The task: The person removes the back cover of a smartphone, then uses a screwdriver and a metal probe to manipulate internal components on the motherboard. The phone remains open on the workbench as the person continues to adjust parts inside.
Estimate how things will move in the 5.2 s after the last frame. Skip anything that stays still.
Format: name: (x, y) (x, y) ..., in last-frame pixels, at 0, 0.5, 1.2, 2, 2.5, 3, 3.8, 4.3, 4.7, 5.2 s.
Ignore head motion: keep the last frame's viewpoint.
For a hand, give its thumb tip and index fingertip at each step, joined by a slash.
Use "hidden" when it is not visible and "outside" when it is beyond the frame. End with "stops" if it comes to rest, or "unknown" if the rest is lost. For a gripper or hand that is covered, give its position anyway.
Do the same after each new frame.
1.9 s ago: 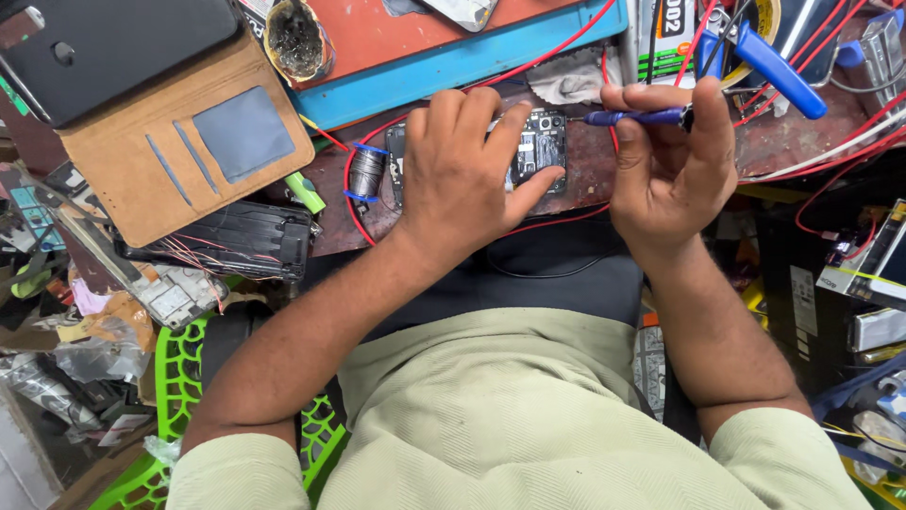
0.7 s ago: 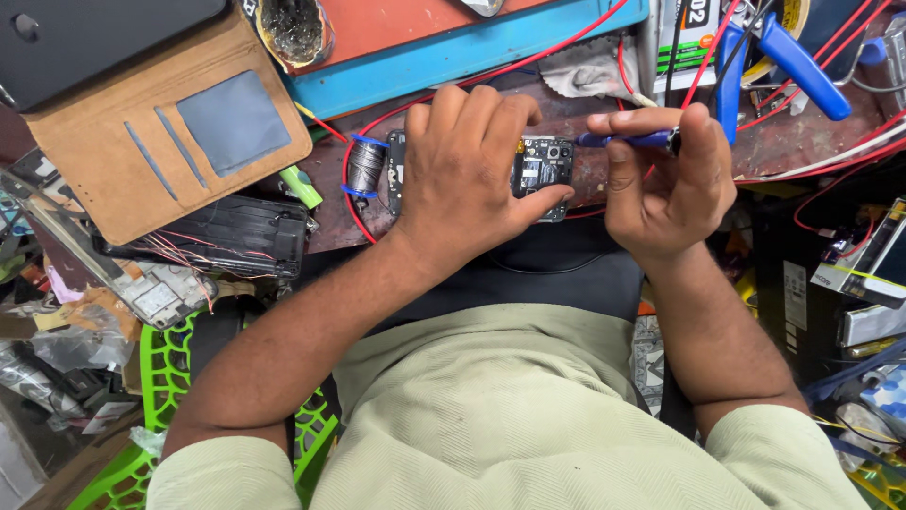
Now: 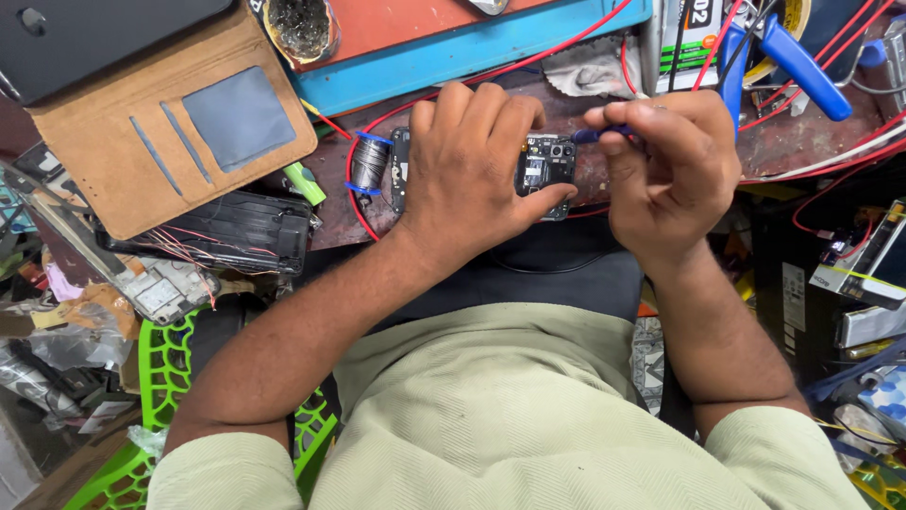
blue precision screwdriver: (609, 133) (608, 142) (625, 130) (623, 134) (679, 128) (667, 152) (627, 163) (609, 152) (599, 147) (568, 128)
left hand: (566, 197)/(534, 129) (566, 197)/(534, 129) (566, 198)/(533, 130) (567, 197)/(534, 129) (569, 192)/(540, 129) (539, 120)/(527, 118) (533, 104)/(514, 111) (530, 104)/(513, 114) (532, 106)/(516, 114) (521, 97)/(506, 104)
right hand: (600, 130)/(636, 116) (581, 147)/(639, 130) (611, 150)/(682, 117) (606, 138)/(677, 111) (660, 125)/(783, 105) (650, 147)/(755, 130) (602, 168)/(664, 163) (611, 161)/(657, 140) (594, 152)/(636, 132) (546, 135)/(575, 105)

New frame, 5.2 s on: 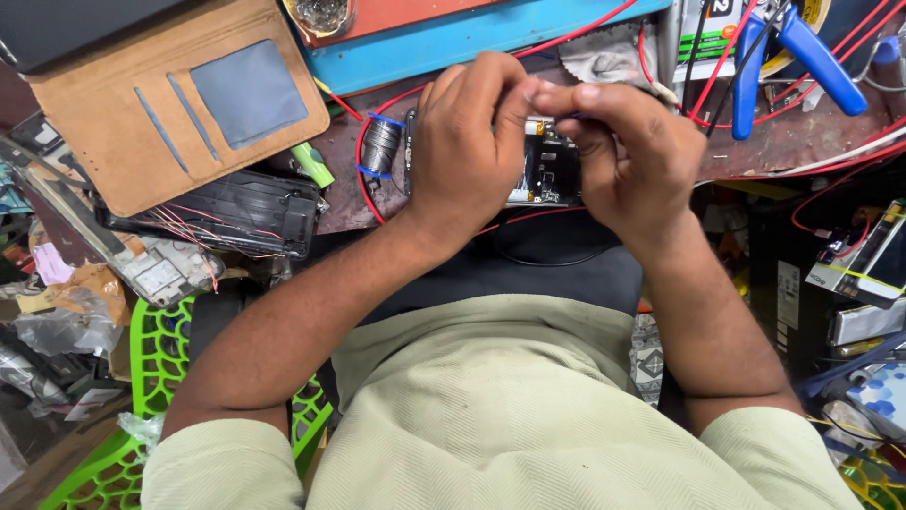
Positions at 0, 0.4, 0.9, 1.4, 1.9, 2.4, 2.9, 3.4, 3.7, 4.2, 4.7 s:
blue precision screwdriver: (583, 115) (600, 102) (607, 123) (606, 107) (612, 109) (660, 101) (629, 154) (659, 157) (655, 155) (662, 139) (662, 172)
left hand: (535, 83)/(519, 90) (535, 83)/(523, 86) (540, 98)/(530, 97) (541, 99)/(536, 92) (539, 99)/(537, 92) (544, 105)/(542, 103) (551, 117)/(539, 115) (557, 115)/(529, 120) (558, 113)/(528, 119) (558, 112)/(528, 119) (556, 106)/(535, 113)
right hand: (560, 122)/(593, 90) (561, 123)/(603, 96) (569, 126)/(620, 111) (597, 120)/(649, 80) (593, 125)/(662, 101) (649, 108)/(779, 83) (618, 154)/(704, 123) (651, 154)/(712, 144) (643, 149)/(697, 140) (655, 139)/(743, 104) (644, 170)/(723, 139)

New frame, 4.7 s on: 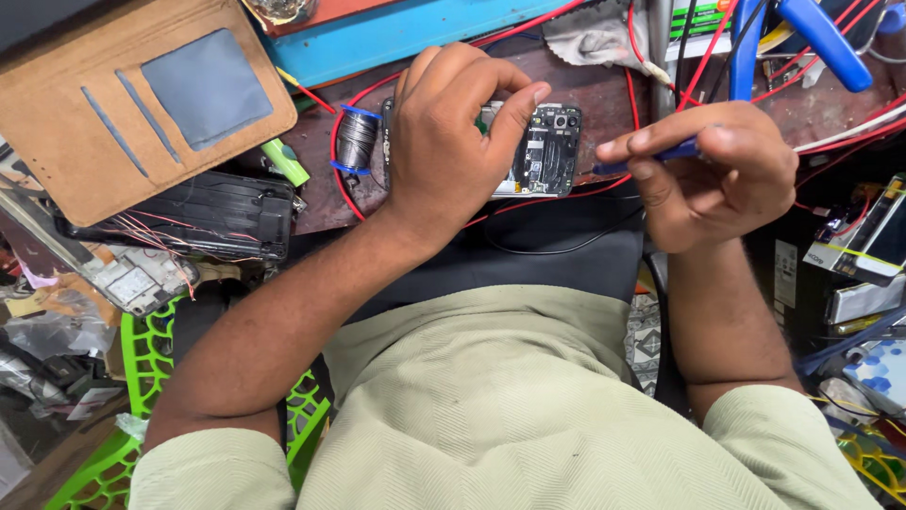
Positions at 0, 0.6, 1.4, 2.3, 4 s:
blue precision screwdriver: (653, 157) (616, 182) (628, 177) (621, 167) (739, 122)
left hand: (541, 89)/(519, 98) (543, 89)/(520, 101) (544, 88)/(518, 99) (541, 87)/(518, 98) outside
right hand: (634, 155)/(716, 121) (577, 203)/(629, 189) (613, 185)/(641, 180) (599, 191)/(647, 184) (776, 100)/(873, 72)

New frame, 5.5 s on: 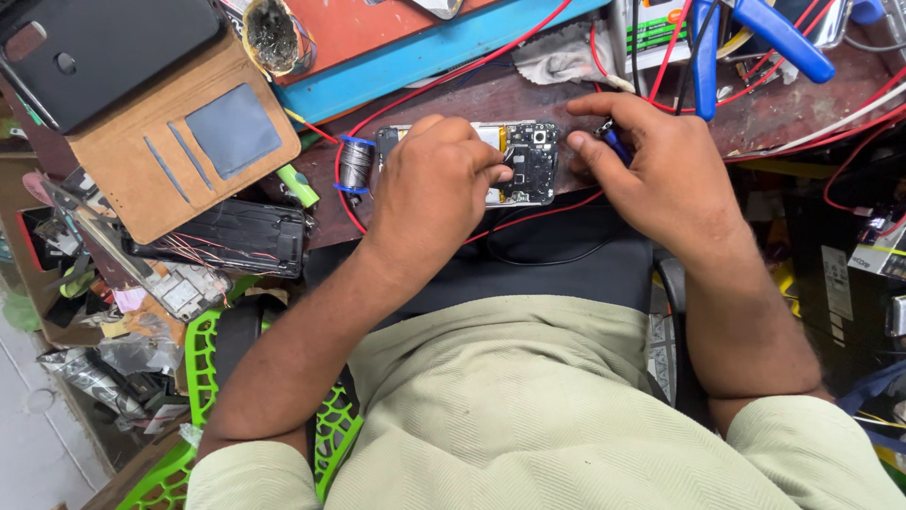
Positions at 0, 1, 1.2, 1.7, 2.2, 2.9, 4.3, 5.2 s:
blue precision screwdriver: (614, 140) (606, 132) (604, 130) (599, 130) (608, 129) (670, 109) (657, 127) (673, 128)
black motherboard cover plate: (531, 163) (526, 159) (502, 80) hidden hidden hidden hidden hidden
left hand: (507, 171)/(497, 162) (495, 160)/(485, 152) (460, 97)/(452, 92) outside (431, 16)/(406, 32) (510, 203)/(500, 109) (517, 200)/(497, 113) (514, 205)/(497, 119)
right hand: (578, 141)/(578, 108) (562, 118)/(565, 121) (563, 117)/(564, 120) (559, 118)/(561, 121) (572, 122)/(569, 87) (649, 86)/(611, 97) (608, 134)/(597, 110) (616, 154)/(663, 156)

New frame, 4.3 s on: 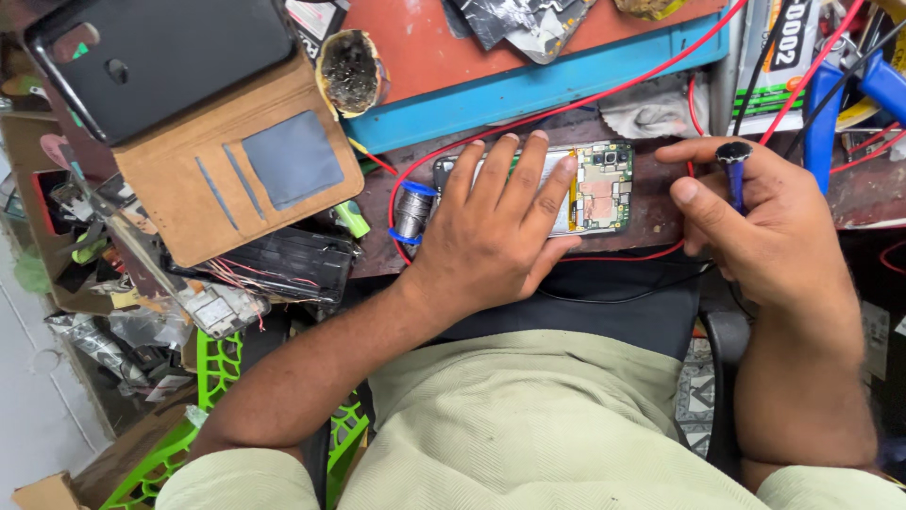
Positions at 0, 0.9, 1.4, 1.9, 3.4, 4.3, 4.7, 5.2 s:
blue precision screwdriver: (735, 184) (755, 190) (748, 185) (771, 197) (663, 143) stops
left hand: (571, 244)/(567, 155) (567, 248)/(565, 161) (569, 249)/(564, 161) (568, 247)/(566, 160) (495, 213)/(466, 189) (504, 186)/(504, 171) (498, 198)/(494, 190) (536, 221)/(526, 160)
right hand: (680, 187)/(668, 157) (687, 209)/(741, 220) (721, 180)/(704, 201) (777, 167)/(726, 142) (681, 179)/(696, 172) (650, 172)/(675, 151) (651, 175)/(677, 152) (566, 279)/(584, 208)

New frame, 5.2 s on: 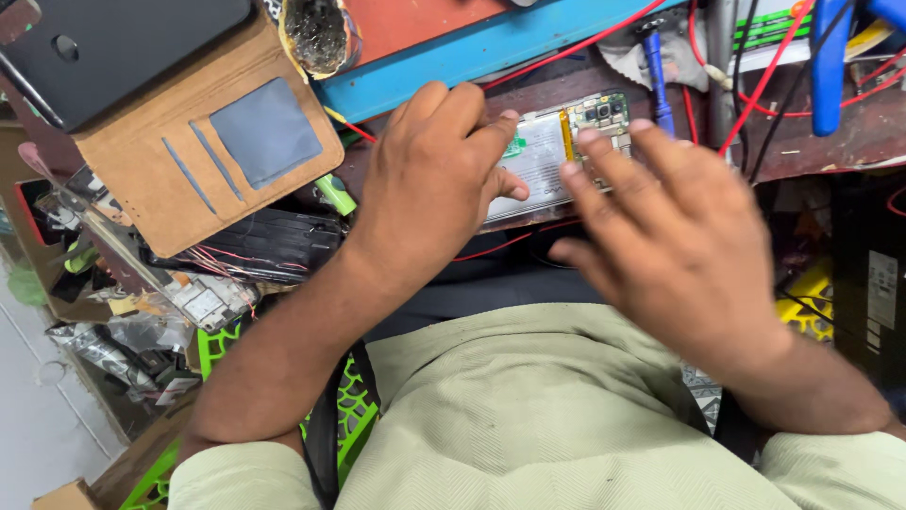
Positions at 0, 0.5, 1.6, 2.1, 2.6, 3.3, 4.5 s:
blue precision screwdriver: (660, 88) (660, 88) (659, 73) (686, 77) (785, 126) (707, 129) (845, 122)
opened smartphone: (531, 160) (532, 163) (533, 165) (546, 170) (549, 167) (541, 180) (524, 179)
left hand: (529, 184)/(515, 118) (508, 135)/(490, 143) (474, 228)/(521, 130) (495, 223)/(524, 138) (488, 245)/(511, 85) (465, 198)/(540, 99) (548, 241)/(548, 129)
right hand: (565, 243)/(579, 164) (539, 267)/(528, 183) (667, 101)/(693, 87) (686, 98)/(708, 58) (792, 135)/(810, 50) (706, 130)/(784, 52) (812, 120)/outside

